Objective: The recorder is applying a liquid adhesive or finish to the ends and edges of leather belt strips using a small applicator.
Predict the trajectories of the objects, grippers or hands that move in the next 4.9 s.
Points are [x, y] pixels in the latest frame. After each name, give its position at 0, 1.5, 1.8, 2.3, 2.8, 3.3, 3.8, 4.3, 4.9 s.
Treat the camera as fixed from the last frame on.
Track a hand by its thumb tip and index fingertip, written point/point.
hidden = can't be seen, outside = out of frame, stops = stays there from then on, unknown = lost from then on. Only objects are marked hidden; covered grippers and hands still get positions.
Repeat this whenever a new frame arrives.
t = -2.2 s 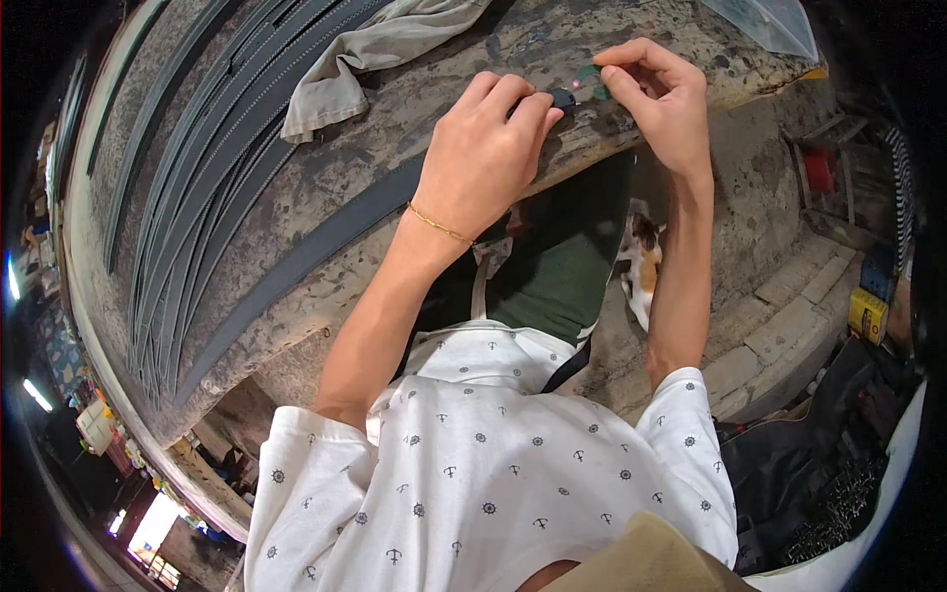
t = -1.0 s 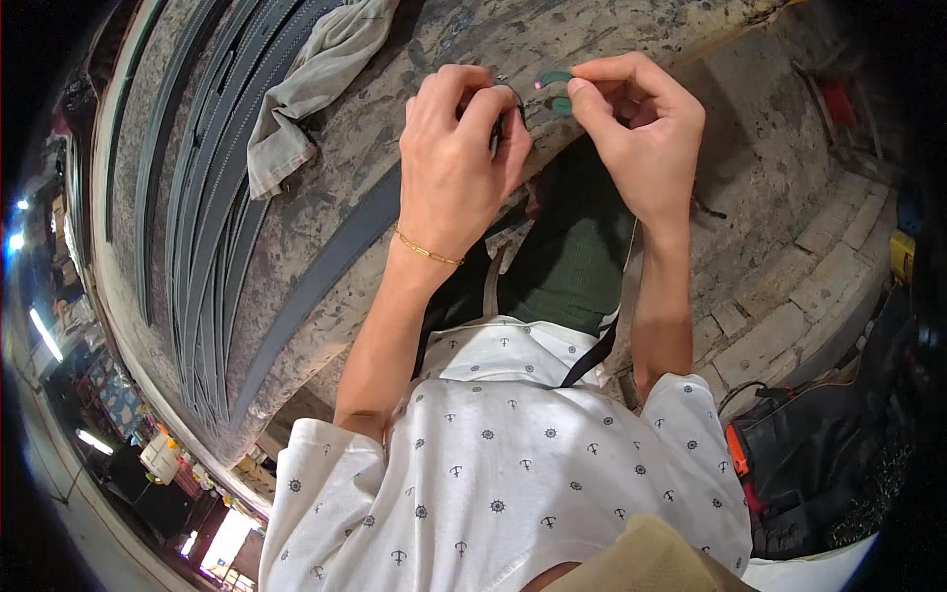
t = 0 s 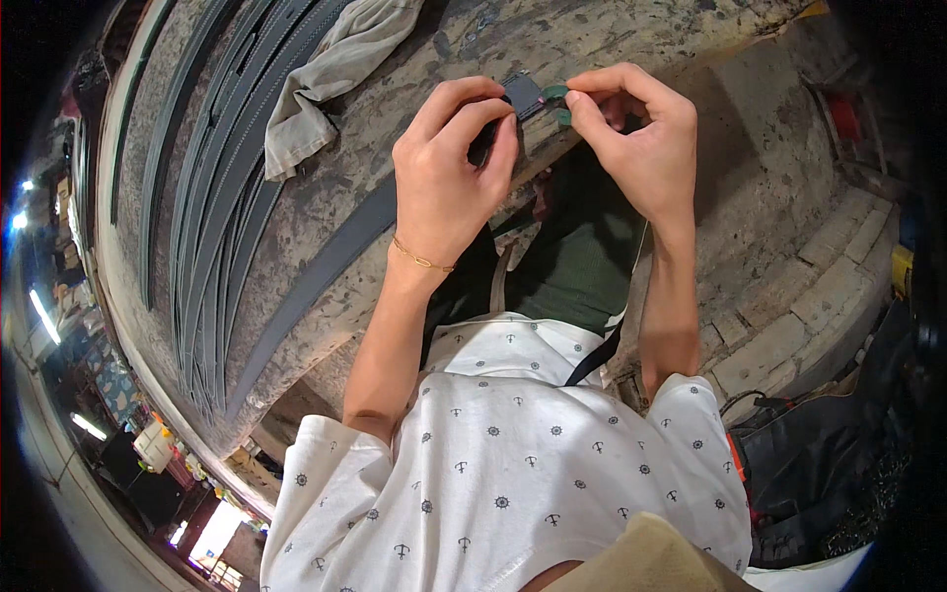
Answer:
small green applicator with pink tip: [558, 101] [683, 90] [665, 61] [677, 53] [693, 50] [690, 63] [760, 81] outside [548, 13]
grey cloth rag: [329, 74] [500, 26] [482, 20] [462, 4] [496, 21] [493, 17] [490, 20] [401, 83] [399, 89]
left hand: [507, 118]/[504, 107] [543, 139]/[557, 101] [534, 135]/[525, 111] [530, 107]/[523, 50] [539, 132]/[548, 85] [559, 145]/[553, 79] [445, 111]/[458, 89] [521, 113]/[520, 72] [522, 113]/[520, 74]
right hand: [574, 96]/[573, 86] [698, 95]/[691, 73] [684, 65]/[680, 52] [687, 52]/[695, 58] [704, 59]/[701, 41] [696, 56]/[711, 80] [766, 94]/[758, 66] [566, 2]/outside [556, 11]/outside

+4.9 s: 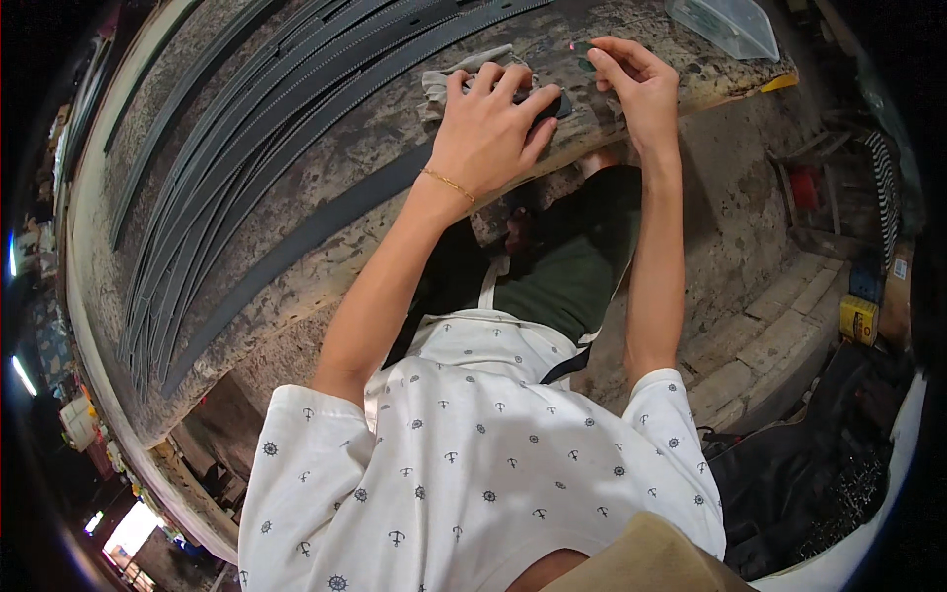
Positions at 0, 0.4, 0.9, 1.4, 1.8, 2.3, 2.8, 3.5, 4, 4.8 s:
small green applicator with pink tip: [583, 53] [584, 52] [566, 69] [564, 78] [562, 78] [561, 77] [585, 46] [591, 42] [592, 39] [584, 43]
grey cloth rag: [448, 83] [440, 82] [441, 82] [444, 84] [443, 84] [440, 85] [540, 78] [518, 59] [513, 74] [417, 65]
left hand: [548, 120]/[553, 91] [547, 118]/[551, 88] [540, 110]/[528, 87] [541, 112]/[529, 88] [541, 114]/[531, 88] [542, 116]/[530, 88] [533, 97]/[537, 80] [515, 76]/[517, 67] [514, 98]/[519, 85] [579, 306]/[570, 311]
right hand: [590, 53]/[588, 41] [597, 50]/[592, 40] [566, 61]/[562, 52] [567, 69]/[558, 63] [569, 71]/[559, 62] [570, 72]/[561, 63] [600, 43]/[595, 29] [606, 39]/[602, 26] [610, 36]/[607, 23] [593, 41]/[590, 33]

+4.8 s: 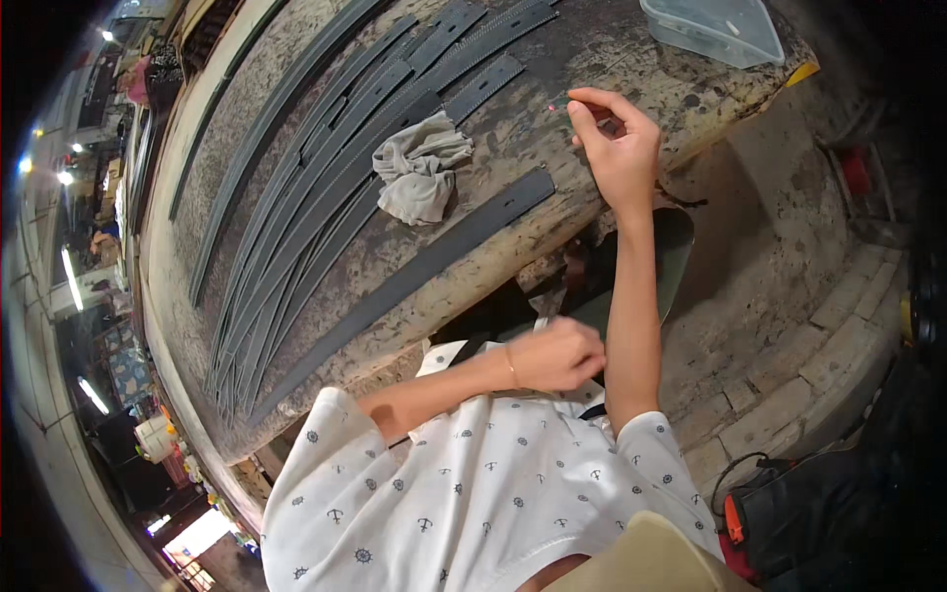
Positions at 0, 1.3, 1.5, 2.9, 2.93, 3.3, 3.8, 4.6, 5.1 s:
small green applicator with pink tip: [567, 108] [563, 102] [566, 104] [559, 108] [562, 108] [560, 109] [562, 104] [567, 144] [563, 145]
dark stitched leather belt strip: [400, 284] [377, 297] [383, 292] [391, 283] [389, 286] [388, 290] [391, 285] [408, 279] [406, 280]
left hand: [596, 363]/[589, 366] [499, 184]/[491, 158] [536, 179]/[525, 160] [556, 198]/[546, 195] [558, 197]/[548, 193] [534, 201]/[530, 187] [549, 196]/[547, 189] [554, 207]/[540, 197] [550, 204]/[543, 196]
right hand: [574, 104]/[572, 94] [572, 97]/[566, 83] [573, 98]/[568, 86] [566, 102]/[561, 88] [569, 101]/[564, 88] [569, 99]/[565, 91] [572, 103]/[566, 89] [576, 146]/[573, 129] [575, 142]/[569, 127]

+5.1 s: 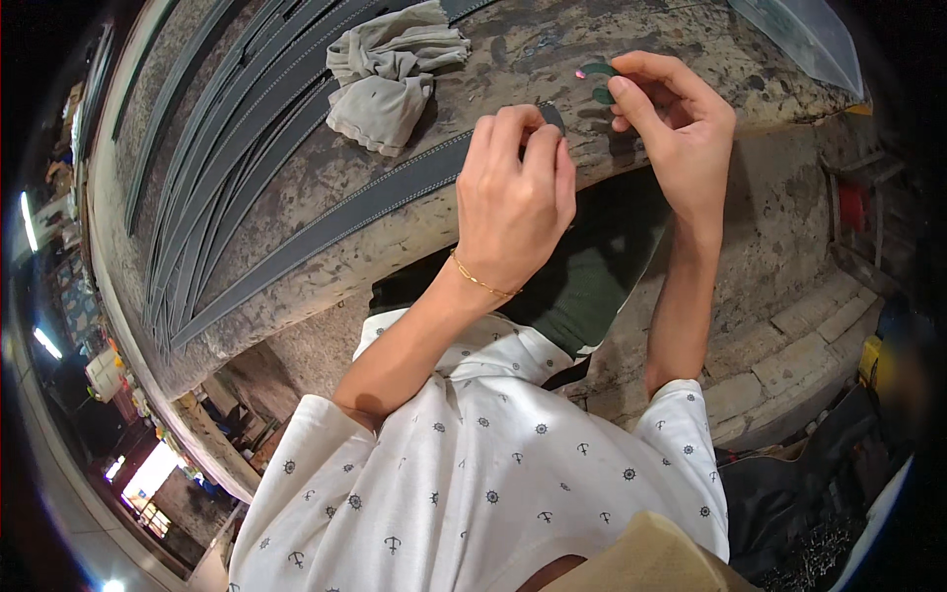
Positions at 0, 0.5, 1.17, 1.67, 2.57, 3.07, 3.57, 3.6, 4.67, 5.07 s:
small green applicator with pink tip: [598, 78] [584, 122] [576, 137] [575, 137] [603, 83] [639, 48] [724, 91] [727, 90] [741, 126] [700, 120]
grey cloth rag: [389, 77] [389, 77] [389, 77] [389, 77] [405, 51] [488, 61] [462, 53] [462, 48] [477, 40] [474, 39]
dark stitched leather belt strip: [352, 216] [360, 210] [360, 209] [359, 210] [310, 240] stops
left hand: [559, 147]/[555, 136] [554, 149]/[550, 138] [552, 151]/[550, 136] [553, 150]/[551, 136] [396, 93]/[386, 73] [535, 161]/[573, 131] [552, 144]/[539, 87] [555, 134]/[539, 69] [515, 84]/[464, 27] unknown
right hand: [616, 79]/[613, 59] [604, 121]/[602, 109] [593, 134]/[594, 123] [593, 132]/[592, 121] [613, 83]/[608, 71] [658, 51]/[655, 35] [740, 104]/[721, 81] [741, 107]/[723, 84] [748, 133]/[752, 122] [716, 141]/[719, 130]

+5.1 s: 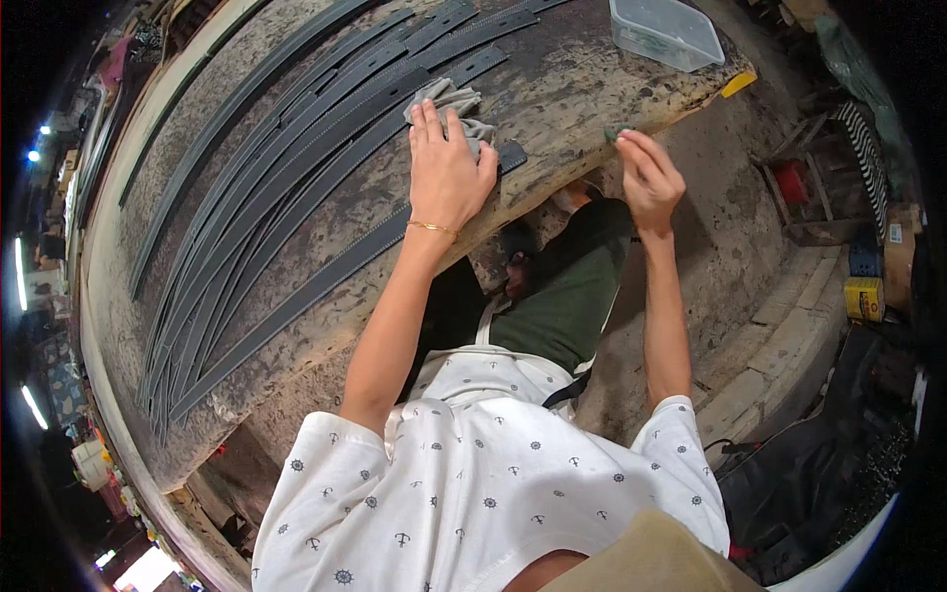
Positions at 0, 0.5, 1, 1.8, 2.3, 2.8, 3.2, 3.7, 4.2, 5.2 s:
small green applicator with pink tip: [613, 133] [615, 136] [653, 126] [671, 146] [707, 198] [624, 117] [578, 115] [531, 139] stops
grey cloth rag: [454, 111] [451, 110] [454, 106] [458, 98] [517, 33] [435, 70] [435, 70] [466, 89] [481, 95] [484, 95]
dark stitched leather belt strip: [340, 266] [340, 266] [340, 266] [340, 266] [340, 266] [335, 270] [346, 267] [399, 230] stops
right hand: [628, 144]/[627, 134] [627, 150]/[622, 141] [658, 130]/[652, 125] [677, 149]/[679, 149] [713, 205]/[714, 198] [636, 118]/[628, 103] [586, 110]/[579, 97] [539, 126]/[538, 122] stops

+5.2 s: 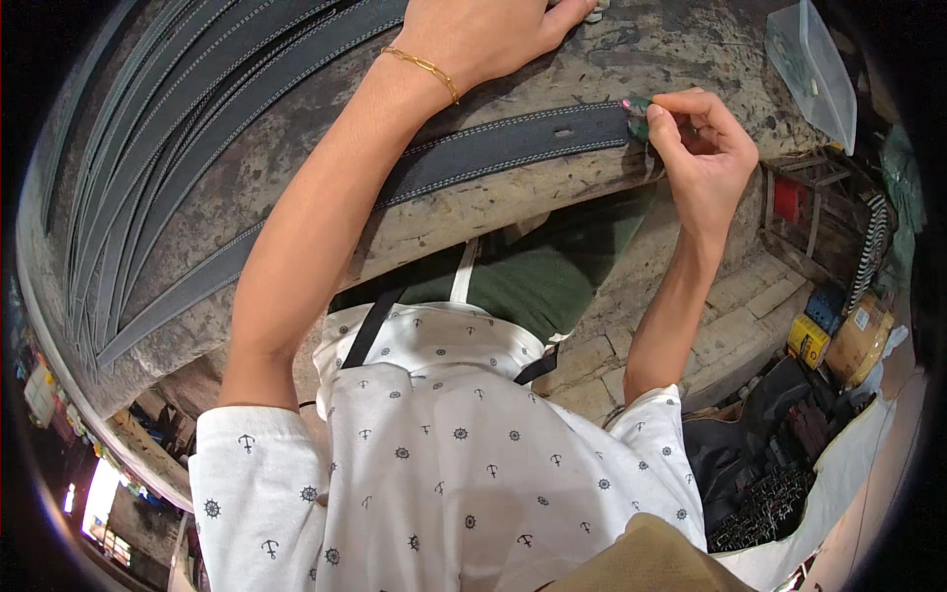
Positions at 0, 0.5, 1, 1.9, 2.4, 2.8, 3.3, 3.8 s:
small green applicator with pink tip: [638, 114] [635, 114] [632, 112] [635, 112] [717, 92] [721, 97] [723, 91] [721, 90]
grey cloth rag: [596, 10] [597, 8] [593, 8] [586, 8] [589, 38] [575, 34] [546, 64] [593, 56]
right hand: [650, 104]/[652, 99] [650, 104]/[650, 100] [647, 103]/[647, 97] [646, 104]/[647, 97] [737, 98]/[735, 88] [738, 100]/[738, 90] stops

